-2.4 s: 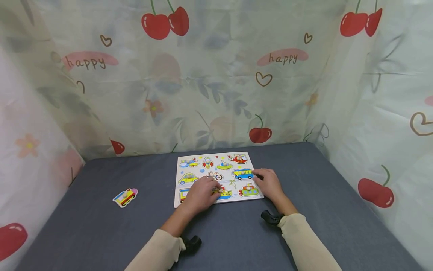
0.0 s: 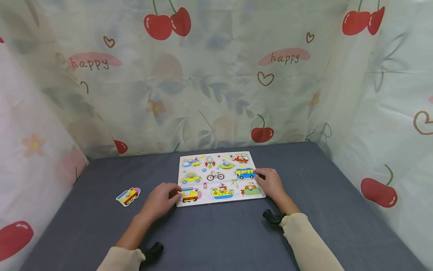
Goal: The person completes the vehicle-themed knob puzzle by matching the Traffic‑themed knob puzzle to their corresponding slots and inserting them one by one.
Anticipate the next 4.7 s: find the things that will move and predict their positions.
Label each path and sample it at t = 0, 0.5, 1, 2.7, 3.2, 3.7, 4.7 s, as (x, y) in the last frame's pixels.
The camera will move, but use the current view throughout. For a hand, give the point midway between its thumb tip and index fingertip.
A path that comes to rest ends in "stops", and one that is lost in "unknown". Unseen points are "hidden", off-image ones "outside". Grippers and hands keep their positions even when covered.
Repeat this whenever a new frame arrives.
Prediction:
train puzzle piece: (129, 196) (129, 196) hidden (129, 196) (130, 197) (131, 196) (149, 187)
left hand: (183, 192) (164, 189) (153, 191) (135, 192) (132, 193) (134, 192) (152, 184)

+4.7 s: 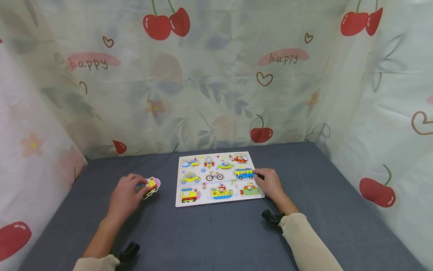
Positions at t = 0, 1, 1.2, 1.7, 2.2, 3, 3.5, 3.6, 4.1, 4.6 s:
train puzzle piece: (148, 187) (169, 194) (173, 195) (185, 195) (189, 194) stops
left hand: (151, 184) (172, 191) (175, 192) (186, 192) (190, 190) (191, 191) stops

